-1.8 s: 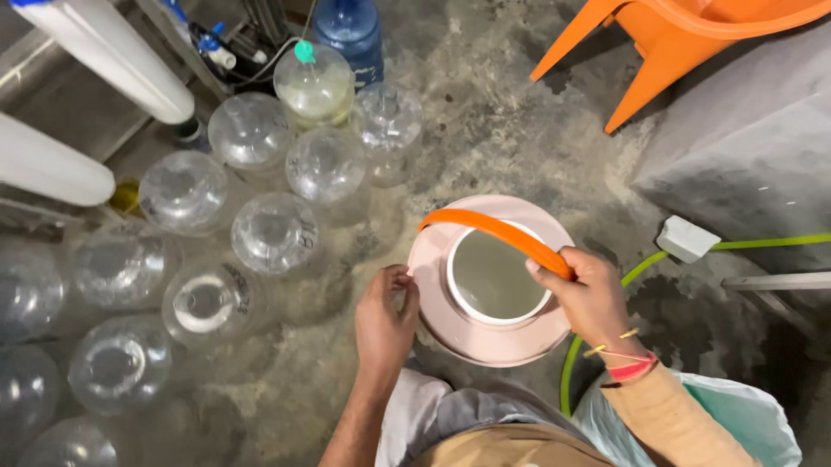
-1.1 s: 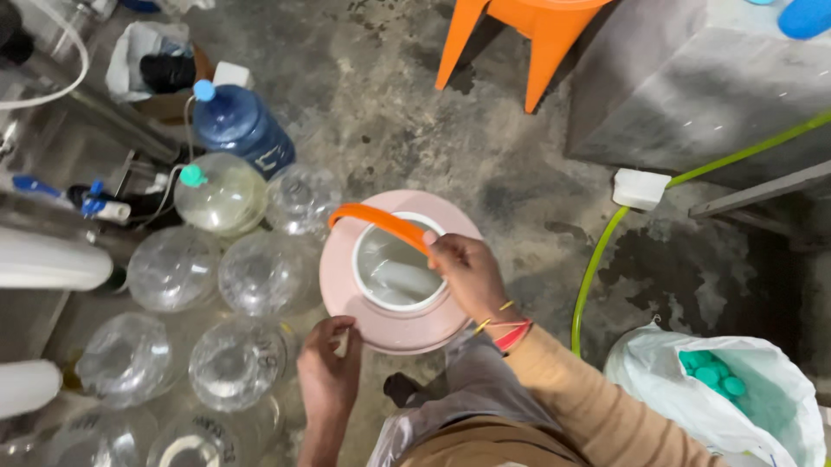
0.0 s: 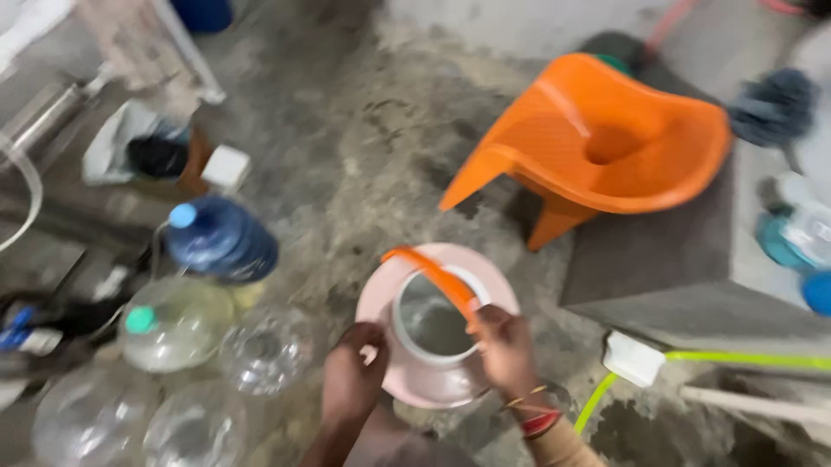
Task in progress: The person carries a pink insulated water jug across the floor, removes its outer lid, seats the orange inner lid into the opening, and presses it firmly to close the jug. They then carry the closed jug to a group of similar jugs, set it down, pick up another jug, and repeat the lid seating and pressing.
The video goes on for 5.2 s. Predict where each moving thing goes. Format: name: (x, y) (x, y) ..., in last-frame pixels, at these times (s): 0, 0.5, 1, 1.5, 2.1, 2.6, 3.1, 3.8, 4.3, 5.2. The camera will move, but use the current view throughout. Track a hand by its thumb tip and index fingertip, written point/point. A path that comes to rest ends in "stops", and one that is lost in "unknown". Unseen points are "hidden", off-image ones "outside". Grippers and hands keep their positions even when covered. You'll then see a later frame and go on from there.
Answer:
pink insulated jug with orange handle: (438, 323) (443, 236) (438, 163) (440, 111) (428, 54) (422, 28) (437, 0) outside outside (410, 36)
left hand: (383, 342)/(379, 328) (389, 254)/(386, 246) (402, 154)/(400, 147) (406, 107)/(404, 102) (382, 50)/(381, 48) (377, 22)/(374, 19) outside outside outside (461, 52)/(457, 55)
right hand: (477, 303)/(471, 322) (487, 217)/(482, 246) (466, 129)/(465, 158) (469, 71)/(468, 100) (455, 13)/(456, 39) outside/(450, 9) outside outside outside (417, 20)/(420, 25)

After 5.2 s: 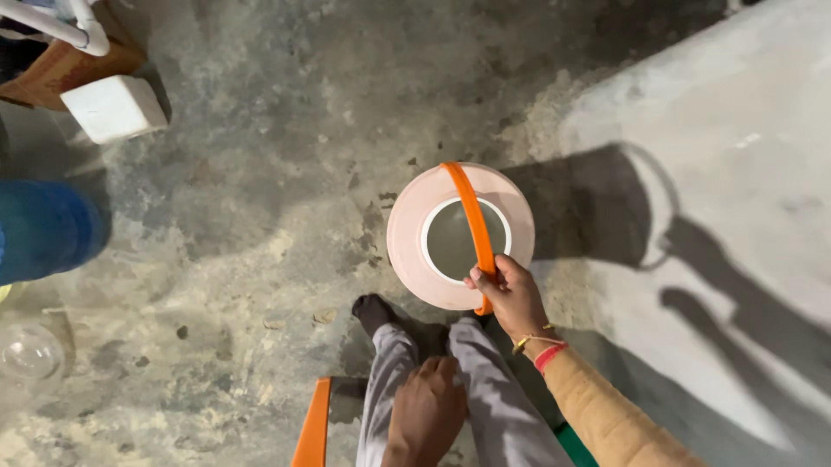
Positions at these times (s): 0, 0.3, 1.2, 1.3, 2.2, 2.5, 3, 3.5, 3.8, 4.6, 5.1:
pink insulated jug with orange handle: (461, 236) (431, 214) (437, 211) (437, 211) (421, 217) (397, 246) (407, 213) (410, 219) (427, 221) stops
left hand: (457, 385)/(452, 372) (430, 361)/(423, 345) (385, 287)/(376, 257) (387, 283)/(375, 250) (379, 218)/(349, 205) (408, 306)/(396, 308) (386, 287)/(375, 286) (365, 243)/(352, 212) (389, 237)/(364, 204) (793, 223)/(827, 112) (762, 175)/(783, 65)
right hand: (465, 260)/(469, 266) (426, 239)/(428, 240) (484, 214)/(523, 188) (485, 220)/(519, 197) (469, 230)/(492, 197) (445, 193)/(446, 177) (479, 193)/(471, 187) (483, 189)/(477, 175) (468, 187)/(484, 166) outside outside

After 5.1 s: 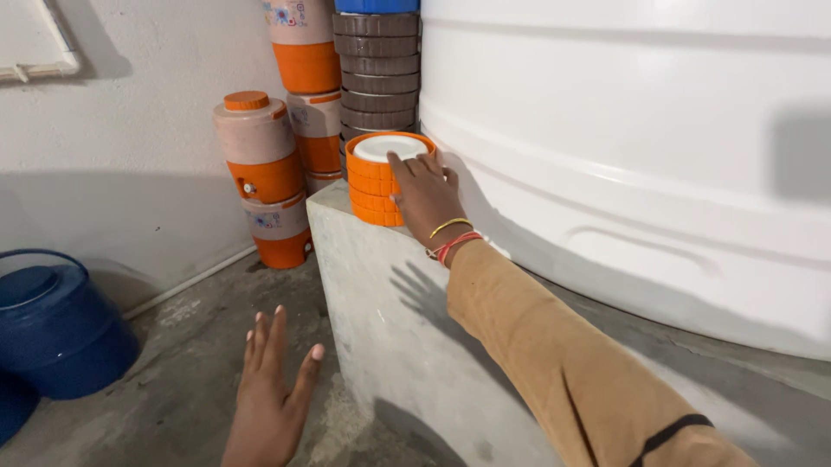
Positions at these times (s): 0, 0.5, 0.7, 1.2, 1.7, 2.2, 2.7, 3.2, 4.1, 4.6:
round orange ribbed lid: (391, 152) (394, 155) (390, 147) (246, 356) (389, 413) outside outside (452, 429) outside outside
left hand: (318, 352)/(276, 310) (303, 351)/(264, 315) (300, 353)/(260, 317) outside outside outside outside outside outside outside
right hand: (382, 188)/(376, 135) (386, 162)/(379, 145) (385, 166)/(377, 151) (275, 416)/(291, 379) (390, 430)/(411, 428) outside outside (449, 420)/(459, 407) outside outside

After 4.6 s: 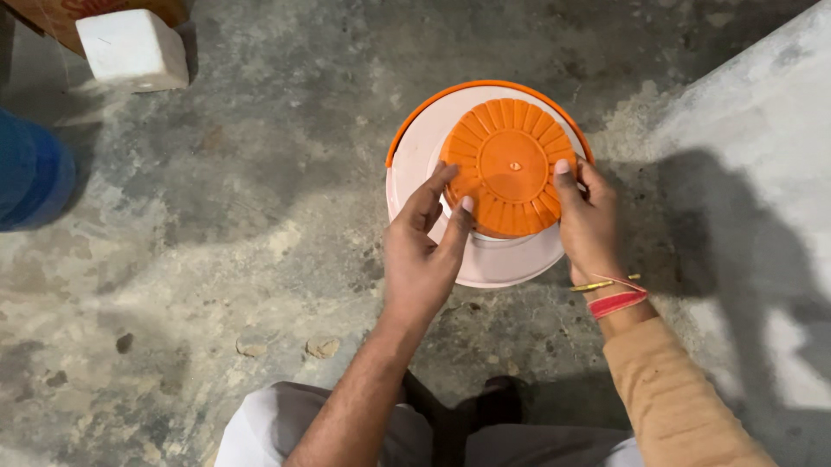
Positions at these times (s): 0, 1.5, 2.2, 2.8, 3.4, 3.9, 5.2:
round orange ribbed lid: (510, 167) (505, 170) (504, 171) (507, 167) (504, 168) (503, 165) (519, 140)
left hand: (468, 204)/(455, 172) (444, 191)/(438, 170) (454, 252)/(421, 189) (456, 250)/(432, 182) (433, 240)/(438, 210) (433, 233)/(440, 203) (437, 209)/(428, 189)
right hand: (560, 162)/(549, 162) (550, 180)/(550, 173) (488, 242)/(521, 143) (499, 241)/(516, 150) (509, 241)/(514, 145) (491, 239)/(515, 143) (503, 226)/(518, 97)

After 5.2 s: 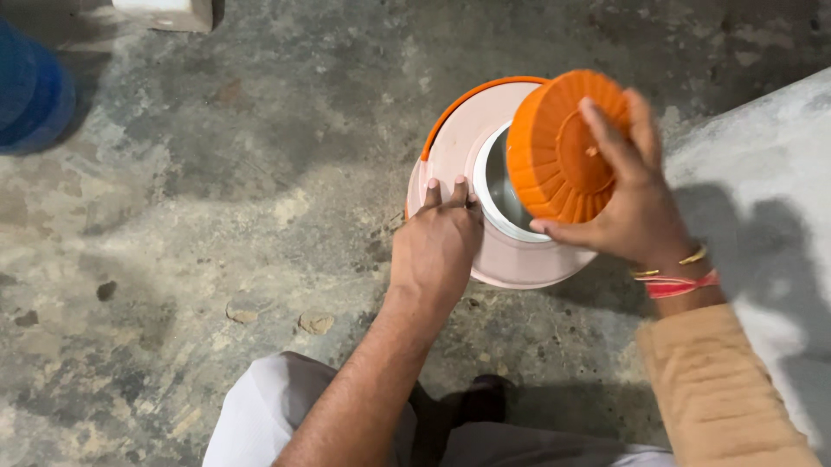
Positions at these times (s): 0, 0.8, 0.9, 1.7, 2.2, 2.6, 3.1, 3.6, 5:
round orange ribbed lid: (574, 148) (547, 169) (546, 169) (542, 168) (543, 167) (542, 173) (548, 177) (545, 177) (557, 167)
left hand: (470, 206)/(461, 184) (465, 220)/(469, 207) (468, 213)/(468, 201) (470, 216)/(469, 204) (455, 214)/(451, 179) (458, 222)/(461, 182) (454, 226)/(464, 180) (460, 223)/(467, 183) (459, 222)/(475, 178)
right hand: (537, 234)/(583, 104) (527, 239)/(542, 135) (525, 240)/(539, 136) (512, 235)/(538, 135) (526, 239)/(538, 133) (516, 239)/(544, 136) (497, 207)/(559, 113) (485, 193)/(552, 116) (547, 240)/(510, 132)

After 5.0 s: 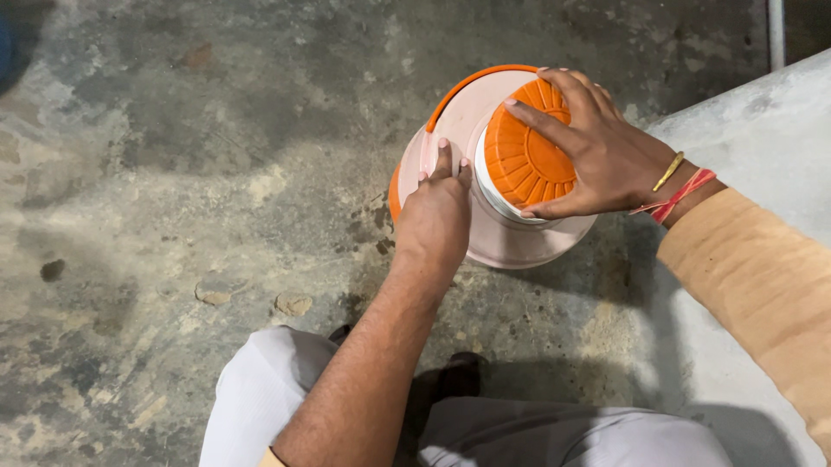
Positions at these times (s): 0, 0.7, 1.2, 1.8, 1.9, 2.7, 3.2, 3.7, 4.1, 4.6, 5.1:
round orange ribbed lid: (551, 147) (539, 157) (540, 158) (537, 157) (537, 158) (537, 159) (543, 160) (549, 170) (578, 157) (582, 190) (654, 192)
left hand: (449, 200)/(465, 157) (449, 204)/(462, 158) (448, 205)/(463, 158) (445, 198)/(463, 156) (445, 201)/(462, 158) (447, 200)/(461, 158) (521, 230)/(477, 145) (470, 242)/(472, 162) (479, 238)/(480, 155) (534, 170)/(530, 152) (526, 237)/(530, 191)
right hand: (536, 217)/(508, 110) (507, 217)/(509, 114) (482, 190)/(534, 96) (511, 222)/(499, 128) (501, 217)/(503, 120) (554, 179)/(587, 118) (590, 153)/(598, 128) (477, 194)/(579, 129) (549, 240)/(586, 101) (603, 185)/(639, 142) (700, 216)/(687, 195)

